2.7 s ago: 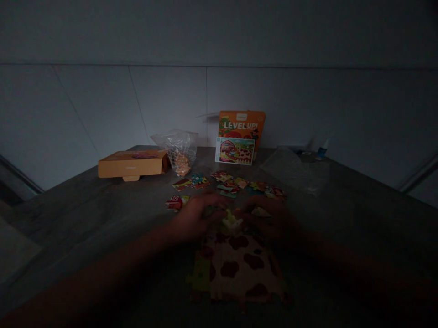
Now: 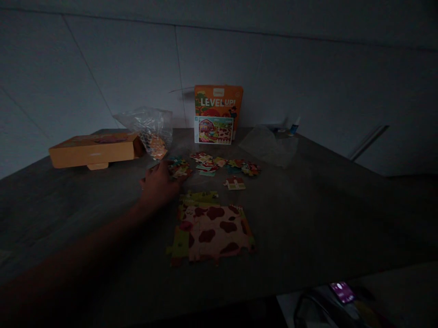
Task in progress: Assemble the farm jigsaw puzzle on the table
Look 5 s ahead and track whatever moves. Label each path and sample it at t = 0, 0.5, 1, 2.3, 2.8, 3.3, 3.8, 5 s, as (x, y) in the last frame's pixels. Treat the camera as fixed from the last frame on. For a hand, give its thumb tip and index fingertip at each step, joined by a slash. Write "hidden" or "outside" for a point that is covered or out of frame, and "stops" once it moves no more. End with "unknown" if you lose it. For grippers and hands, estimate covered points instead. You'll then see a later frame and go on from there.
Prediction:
green and orange puzzle piece: hidden hidden hidden (235, 162) (229, 162) (219, 176) (205, 180) (208, 177)
teal sky puzzle piece: hidden hidden hidden (233, 170) (233, 170) (233, 170) (234, 171) (217, 174)
left hand: (184, 173)/(172, 166) (184, 174)/(175, 165) (186, 178)/(190, 173) (211, 203)/(216, 185) (211, 198)/(219, 165) (213, 202)/(222, 170) (206, 187)/(213, 180) (213, 186)/(215, 168)

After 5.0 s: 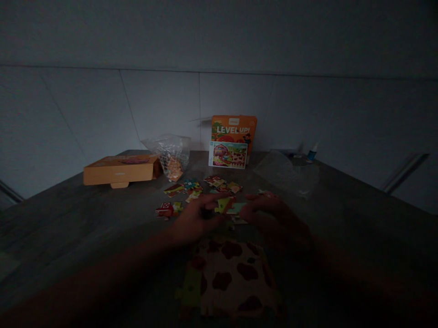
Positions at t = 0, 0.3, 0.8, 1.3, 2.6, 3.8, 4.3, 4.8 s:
green and orange puzzle piece: (224, 206) (221, 207) (220, 207) (196, 193) hidden hidden hidden hidden
teal sky puzzle piece: (237, 209) (233, 200) (234, 203) (193, 188) (196, 192) (196, 192) hidden hidden
red barn and fence puzzle piece: hidden hidden hidden hidden hidden (231, 196) (218, 194) (200, 196)
left hand: (229, 218)/(231, 197) (229, 218)/(231, 198) (222, 213)/(228, 206) (199, 203)/(196, 199) (226, 237)/(235, 216) (223, 213)/(225, 212) (208, 194)/(206, 201) (191, 197)/(193, 188)
right hand: (254, 221)/(238, 214) (245, 221)/(233, 220) (236, 218)/(233, 191) (237, 213)/(239, 208) (238, 208)/(240, 201) (227, 205)/(229, 183) (237, 212)/(244, 213) (266, 251)/(253, 227)

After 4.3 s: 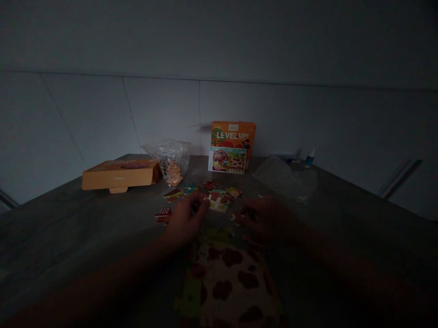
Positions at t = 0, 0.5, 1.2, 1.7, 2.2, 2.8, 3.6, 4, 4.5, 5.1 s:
red barn and fence puzzle piece: (218, 200) (199, 201) (195, 201) (200, 205) (196, 203) (196, 203) hidden hidden hidden hidden
white fence puzzle piece: (237, 218) (237, 218) (238, 217) (241, 212) (240, 211) (240, 204) (207, 195) (204, 202) stops
green puzzle piece with sheep: hidden hidden hidden hidden hidden hidden hidden (270, 207) (240, 208) (221, 200)
left hand: (208, 199)/(206, 207) (190, 203)/(193, 194) (200, 197)/(201, 192) (210, 212)/(215, 209) (225, 246)/(234, 245) (222, 240)/(234, 206) (198, 193)/(197, 199) (195, 200)/(191, 197) (219, 214)/(220, 196) (213, 202)/(211, 206)
right hand: (237, 218)/(244, 218) (267, 258)/(253, 233) (240, 223)/(234, 207) (247, 219)/(239, 202) (245, 216)/(237, 210) (240, 210)/(234, 200) (273, 186)/(274, 189) (271, 217)/(276, 211) (245, 201)/(255, 210) (248, 198)/(248, 199)

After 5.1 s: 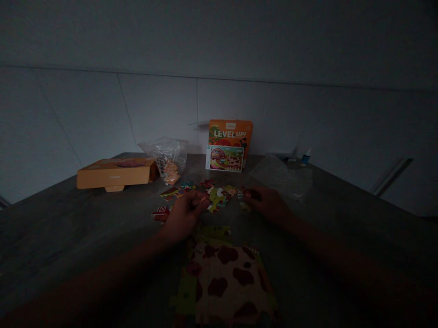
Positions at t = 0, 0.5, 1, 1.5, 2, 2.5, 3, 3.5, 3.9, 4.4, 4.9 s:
green puzzle piece with sheep: (218, 198) (224, 199) (228, 216) (228, 215) (230, 222) (234, 230) (235, 232) (235, 233) stops
left hand: (210, 200)/(208, 204) (213, 207)/(214, 208) (220, 220)/(222, 212) (218, 216)/(217, 216) (221, 224)/(217, 229) (219, 226)/(221, 229) (219, 227)/(224, 229) (220, 227)/(224, 231) (224, 243)/(232, 243) (224, 242)/(230, 244) (225, 244)/(235, 247)
right hand: (244, 196)/(245, 197) (228, 208)/(228, 211) (232, 213)/(228, 210) (236, 203)/(234, 209) (233, 213)/(233, 217) (236, 223)/(244, 227) (239, 225)/(246, 229) (239, 226)/(245, 229) (238, 227)/(238, 224) (239, 229)/(236, 219) (239, 230)/(234, 217)

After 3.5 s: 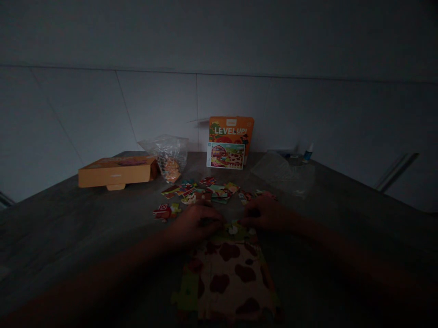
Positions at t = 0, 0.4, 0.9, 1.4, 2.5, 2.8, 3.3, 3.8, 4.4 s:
pink pig puzzle piece: hidden (266, 195) (266, 195) (266, 195) (266, 195) (266, 195) (266, 195) (263, 192) (228, 211)
left hand: (221, 224)/(226, 228) (226, 239)/(233, 240) (225, 239)/(232, 240) (227, 241)/(237, 243) (203, 215)/(218, 217) (202, 220)/(215, 225) (205, 221)/(219, 228) (210, 225)/(223, 230) (223, 229)/(228, 198)
right hand: (240, 223)/(247, 226) (239, 224)/(240, 221) (241, 226)/(237, 216) (241, 227)/(236, 214) (242, 220)/(242, 217) (239, 223)/(244, 222) (264, 185)/(266, 188) (259, 197)/(261, 187) (227, 228)/(223, 196)

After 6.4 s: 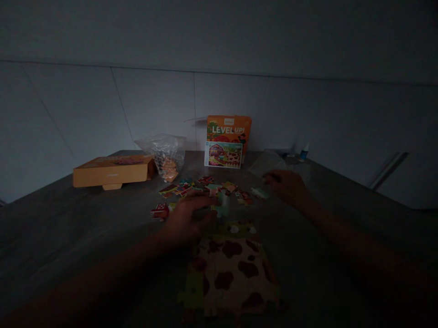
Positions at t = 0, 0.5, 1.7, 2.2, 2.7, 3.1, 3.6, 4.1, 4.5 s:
pink pig puzzle piece: (211, 209) (208, 198) hidden hidden hidden hidden hidden hidden hidden
teal and green puzzle piece: (222, 209) (217, 201) (197, 188) stops
teal corner puzzle piece with small barn: (259, 193) (257, 193) (243, 190) (230, 210) (232, 211) (239, 214) (239, 217) (238, 219) (237, 221)
left hand: (214, 212)/(220, 206) (209, 208)/(216, 201) (224, 274)/(236, 245) (214, 216)/(221, 200) (216, 217)/(223, 208) (221, 245)/(233, 217) (223, 250)/(234, 221) (221, 248)/(232, 224) (221, 247)/(232, 227)
right hand: (264, 179)/(260, 183) (259, 202)/(264, 194) (250, 194)/(249, 186) (237, 210)/(238, 203) (239, 211)/(240, 204) (246, 214)/(246, 207) (247, 217)/(246, 211) (246, 216)/(244, 214) (245, 218)/(242, 215)

